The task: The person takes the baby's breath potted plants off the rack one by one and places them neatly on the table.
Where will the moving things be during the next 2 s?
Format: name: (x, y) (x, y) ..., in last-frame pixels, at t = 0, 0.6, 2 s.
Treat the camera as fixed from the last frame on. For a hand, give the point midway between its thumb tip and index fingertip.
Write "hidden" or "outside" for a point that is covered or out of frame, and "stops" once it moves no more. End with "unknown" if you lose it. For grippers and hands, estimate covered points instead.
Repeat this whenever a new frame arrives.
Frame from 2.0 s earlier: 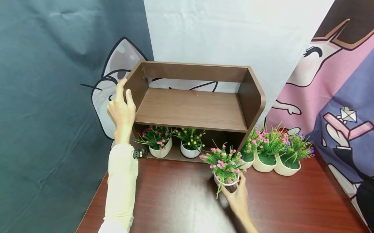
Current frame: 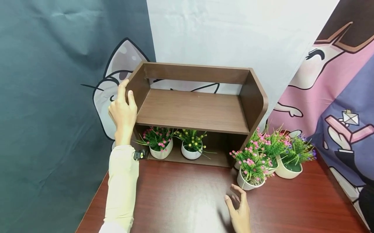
yellow flowering plant in white pot: (192, 145) (192, 145) (193, 152)
right hand: (230, 192) (205, 167) (197, 157)

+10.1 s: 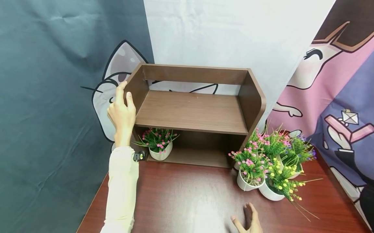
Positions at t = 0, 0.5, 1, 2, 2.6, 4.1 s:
right hand: (242, 210) (214, 203) (198, 185) (171, 161) (162, 152) (161, 157)

